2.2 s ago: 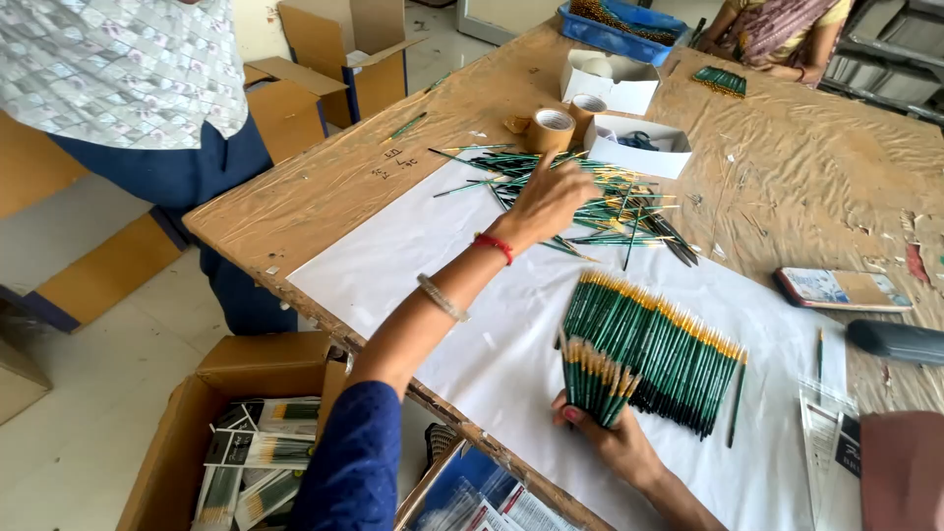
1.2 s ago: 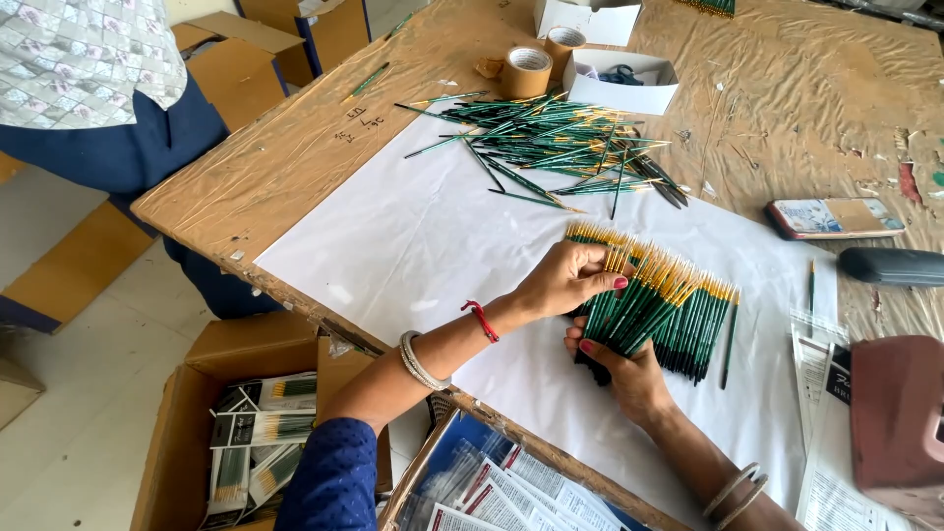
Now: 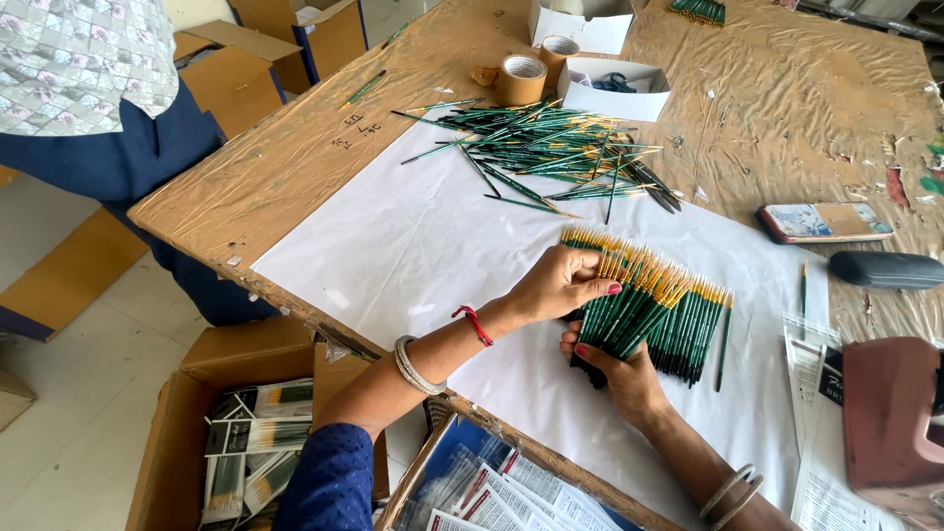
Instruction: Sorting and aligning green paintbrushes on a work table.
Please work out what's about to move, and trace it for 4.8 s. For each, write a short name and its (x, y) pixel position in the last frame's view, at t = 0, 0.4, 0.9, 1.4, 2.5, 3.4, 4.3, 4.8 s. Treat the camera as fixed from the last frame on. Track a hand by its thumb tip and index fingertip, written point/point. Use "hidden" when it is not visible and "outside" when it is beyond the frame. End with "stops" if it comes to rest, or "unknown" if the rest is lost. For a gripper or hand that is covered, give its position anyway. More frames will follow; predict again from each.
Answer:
left hand: (617, 288)/(623, 279) (613, 283)/(626, 276) (614, 286)/(624, 276) (622, 299)/(602, 297) (619, 297)/(631, 288) (630, 310)/(638, 295) (624, 286)/(616, 285) (596, 249)/(600, 266)

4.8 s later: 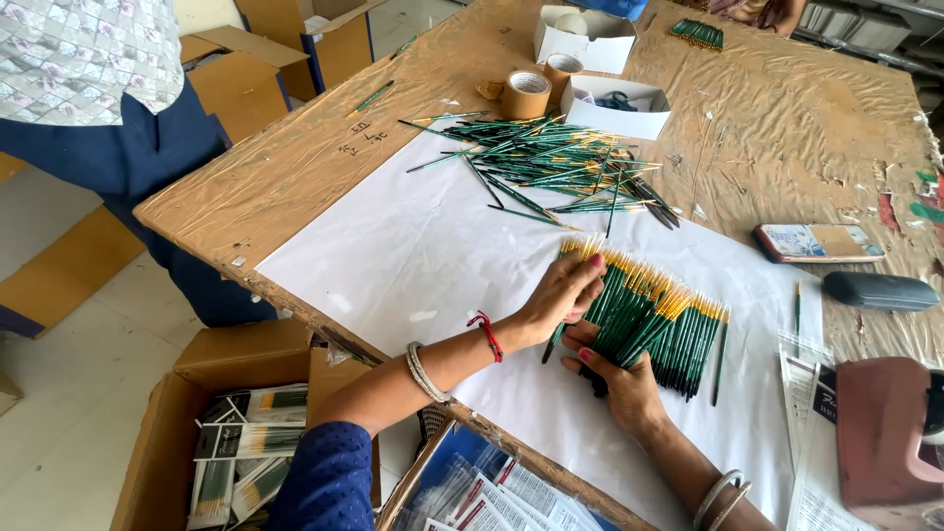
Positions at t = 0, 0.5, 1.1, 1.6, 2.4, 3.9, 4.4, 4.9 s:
bundle of green paintbrushes: (631, 326) (631, 327) (628, 333) (622, 308) (694, 409) (655, 395) (652, 395) (654, 403)
small bunch of green paintbrushes: (572, 298) (575, 293) (580, 304) (523, 317) (376, 238) (363, 240) stops
left hand: (597, 262)/(600, 278) (622, 284)/(619, 290) (629, 312)/(628, 310) (555, 328)/(538, 342) (398, 243)/(384, 215) (656, 446)/(668, 438) (635, 441)/(640, 434) (643, 424)/(661, 397)
right hand: (584, 351)/(578, 324) (582, 352)/(572, 326) (578, 357)/(567, 333) (599, 320)/(578, 329) (647, 412)/(632, 398) (603, 423)/(608, 409) (602, 425)/(600, 415) (597, 431)/(594, 412)

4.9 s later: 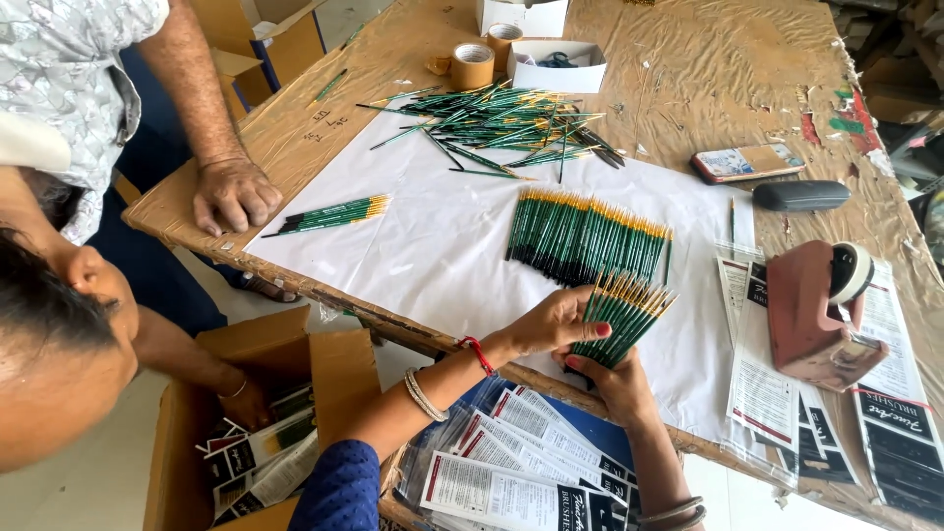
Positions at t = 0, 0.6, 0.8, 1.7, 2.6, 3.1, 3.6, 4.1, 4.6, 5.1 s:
left hand: (606, 341)/(621, 317) (599, 255)/(601, 253) (593, 210)/(603, 210) (637, 344)/(656, 328) (623, 334)/(641, 324) (636, 336)/(653, 320) (613, 299)/(625, 259) (601, 296)/(608, 289) (594, 276)/(609, 276) (597, 275)/(603, 289)
right hand: (571, 360)/(567, 344) (571, 359)/(564, 340) (572, 364)/(562, 347) (577, 363)/(568, 353) (575, 357)/(564, 349) (571, 360)/(565, 346) (577, 355)/(570, 342) (581, 354)/(574, 341) (586, 353)/(576, 329) (594, 346)/(580, 333)

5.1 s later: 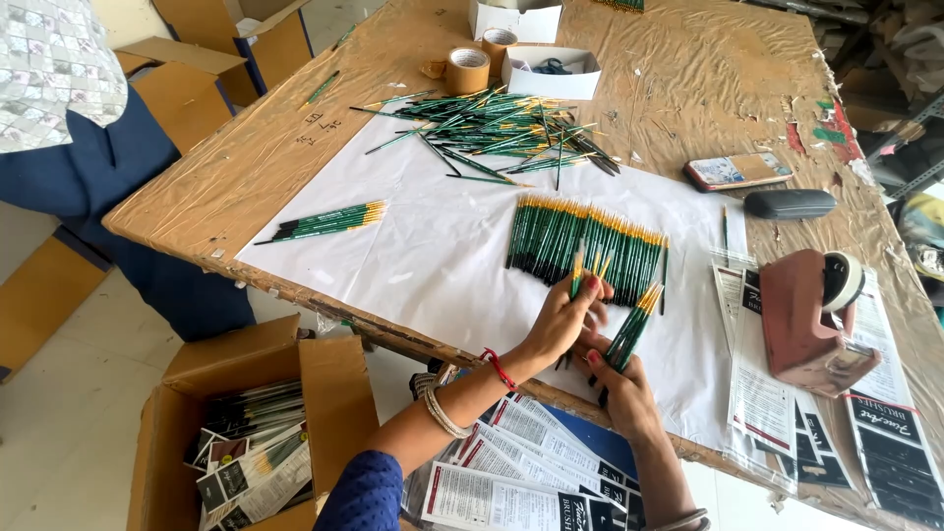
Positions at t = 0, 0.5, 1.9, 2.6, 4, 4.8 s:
bundle of green paintbrushes: (619, 330) (613, 324) (428, 210) (422, 235) (406, 235) (406, 235)
single green paintbrush: hidden hidden (655, 322) (686, 269) hidden hidden
left hand: (596, 280)/(601, 293) (629, 317)/(621, 318) (450, 210)/(430, 193) (447, 229)/(427, 211) (600, 366)/(609, 361) (602, 383)/(616, 370)
right hand: (592, 350)/(577, 337) (590, 351)/(574, 341) (603, 328)/(591, 322) (670, 261)/(688, 273) (575, 377)/(568, 368) (565, 380)/(572, 362)

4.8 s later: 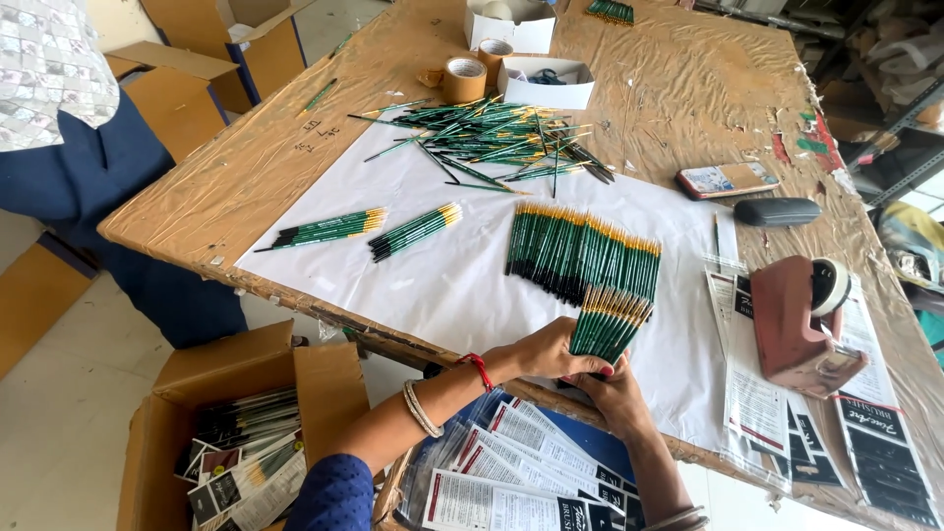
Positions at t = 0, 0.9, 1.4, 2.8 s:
left hand: (607, 368)/(619, 355) (610, 377)/(617, 357) (600, 363)/(609, 358) (562, 308)/(604, 319)
right hand: (570, 368)/(576, 352) (573, 368)/(570, 360) (570, 366)/(570, 353) (568, 372)/(556, 358)

